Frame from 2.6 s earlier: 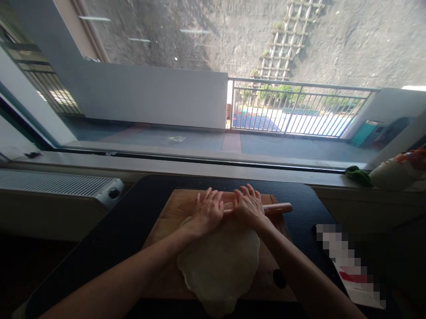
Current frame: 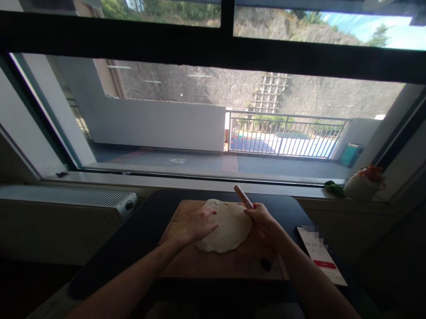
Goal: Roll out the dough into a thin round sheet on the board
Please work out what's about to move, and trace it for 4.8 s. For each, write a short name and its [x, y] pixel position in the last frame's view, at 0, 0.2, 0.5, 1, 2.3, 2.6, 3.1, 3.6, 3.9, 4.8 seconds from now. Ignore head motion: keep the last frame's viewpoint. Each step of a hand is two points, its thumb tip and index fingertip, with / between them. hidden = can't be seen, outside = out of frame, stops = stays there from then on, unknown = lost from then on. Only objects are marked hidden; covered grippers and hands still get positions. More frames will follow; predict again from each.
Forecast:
wooden rolling pin: hidden [253, 213] [252, 208] [254, 222] [242, 218] [243, 225] [243, 223] [242, 220] [244, 217] [235, 201]
sheet of pale dough: [223, 226] [221, 226] [218, 225] [218, 241] [215, 246] stops
left hand: [219, 224]/[218, 213] [236, 253]/[232, 227] [230, 244]/[232, 230] [199, 268]/[204, 267] [231, 202]/[228, 197] [229, 214]/[230, 205] [228, 210]/[229, 203] [228, 206]/[229, 200] [230, 200]/[229, 195] [220, 203]/[220, 200]

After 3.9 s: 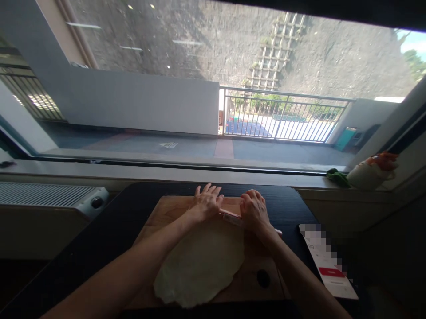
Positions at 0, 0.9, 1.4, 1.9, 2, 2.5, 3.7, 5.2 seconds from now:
wooden rolling pin: [238, 218] [226, 201] [185, 240] [184, 241] [186, 229] [188, 226] [189, 221] [191, 212]
left hand: [221, 197]/[220, 190] [206, 206]/[207, 201] [185, 231]/[187, 215] [188, 226]/[191, 210] [188, 218]/[190, 204] [191, 213]/[190, 201] [193, 206]/[192, 197] [196, 194]/[194, 188]
right hand: [242, 203]/[240, 202] [240, 194]/[243, 203] [213, 217]/[214, 208] [212, 217]/[212, 208] [211, 211]/[213, 203] [211, 206]/[214, 198] [212, 199]/[214, 195] [214, 193]/[215, 193]

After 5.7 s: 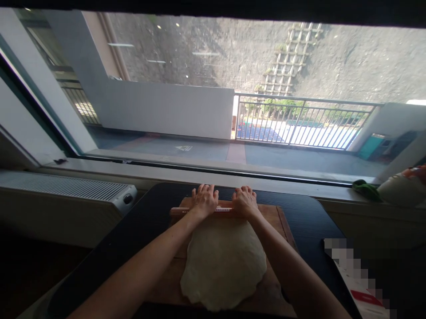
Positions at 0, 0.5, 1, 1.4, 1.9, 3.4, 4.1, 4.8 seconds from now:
wooden rolling pin: [212, 211] [214, 209] [214, 209] [215, 209] [215, 209] [231, 192] [237, 158] [264, 209]
sheet of pale dough: [223, 260] [223, 260] [223, 260] [223, 260] [223, 260] [224, 264] [235, 278] [223, 267]
left hand: [217, 193]/[215, 187] [218, 191]/[215, 184] [220, 192]/[216, 184] [220, 194]/[218, 186] [223, 195]/[220, 187] [217, 225]/[218, 220] [218, 253]/[219, 255] [212, 218]/[208, 218]
right hand: [235, 194]/[236, 194] [238, 190]/[237, 189] [238, 192]/[237, 189] [237, 195]/[237, 191] [236, 197]/[236, 193] [241, 220]/[237, 208] [251, 213]/[259, 204] [260, 223]/[264, 222]

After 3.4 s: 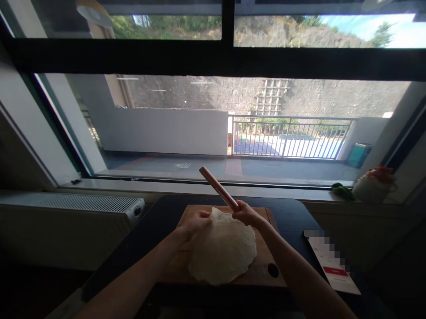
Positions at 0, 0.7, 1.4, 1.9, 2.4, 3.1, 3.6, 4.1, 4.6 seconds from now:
wooden rolling pin: [226, 196] [226, 167] [253, 208] [249, 207] [248, 211] [231, 215] stops
sheet of pale dough: [222, 247] [227, 240] [221, 251] [223, 245] [224, 244] [226, 236] stops
left hand: [215, 220]/[216, 218] [216, 236]/[217, 242] [211, 217]/[208, 220] [208, 219]/[208, 212] [224, 274]/[233, 248] [227, 208]/[224, 204] [231, 205]/[228, 202] [232, 207]/[228, 202] [231, 209]/[229, 204]
right hand: [234, 217]/[231, 208] [237, 203]/[243, 197] [250, 220]/[254, 219] [255, 222]/[255, 221] [256, 222]/[257, 219] [246, 210]/[244, 208] [246, 208]/[246, 205] [244, 210]/[246, 201] [243, 213]/[246, 204]

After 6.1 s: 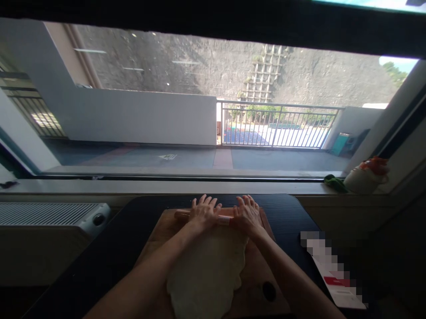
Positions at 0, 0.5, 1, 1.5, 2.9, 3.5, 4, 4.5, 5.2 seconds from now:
wooden rolling pin: [217, 219] [217, 215] [218, 212] [220, 209] [219, 237] [222, 236] [222, 224] [221, 225] [222, 218]
left hand: [220, 206]/[217, 201] [221, 202]/[219, 198] [222, 199]/[219, 197] [222, 193]/[218, 194] [225, 220]/[222, 211] [225, 213]/[221, 209] [230, 210]/[228, 203] [232, 217]/[230, 208] [231, 198]/[226, 194]
right hand: [237, 208]/[238, 199] [237, 204]/[238, 197] [236, 202]/[237, 200] [240, 195]/[239, 193] [248, 224]/[245, 217] [245, 229]/[241, 219] [247, 210]/[246, 205] [245, 215]/[244, 211] [249, 198]/[246, 195]

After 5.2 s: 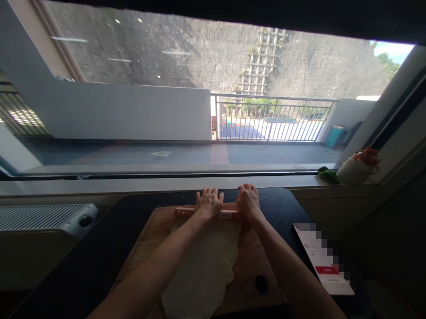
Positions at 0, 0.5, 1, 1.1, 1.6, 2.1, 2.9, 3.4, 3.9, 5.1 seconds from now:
wooden rolling pin: [215, 214] [215, 212] [216, 211] [218, 208] [212, 226] [186, 241] [168, 239] [169, 237] [167, 236] [170, 230]
left hand: [224, 193]/[219, 188] [223, 191]/[217, 192] [222, 190]/[217, 191] [221, 187]/[218, 188] [212, 219]/[212, 208] [157, 254]/[166, 239] [168, 223]/[169, 212] [171, 220]/[171, 214] [178, 227]/[179, 217] [179, 218]/[181, 212]
right hand: [242, 192]/[239, 189] [243, 190]/[239, 185] [239, 189]/[233, 187] [238, 192]/[231, 188] [235, 232]/[230, 219] [223, 235]/[214, 233] [201, 210]/[201, 205] [199, 207]/[200, 201] [197, 204]/[200, 203] [199, 201]/[197, 197]

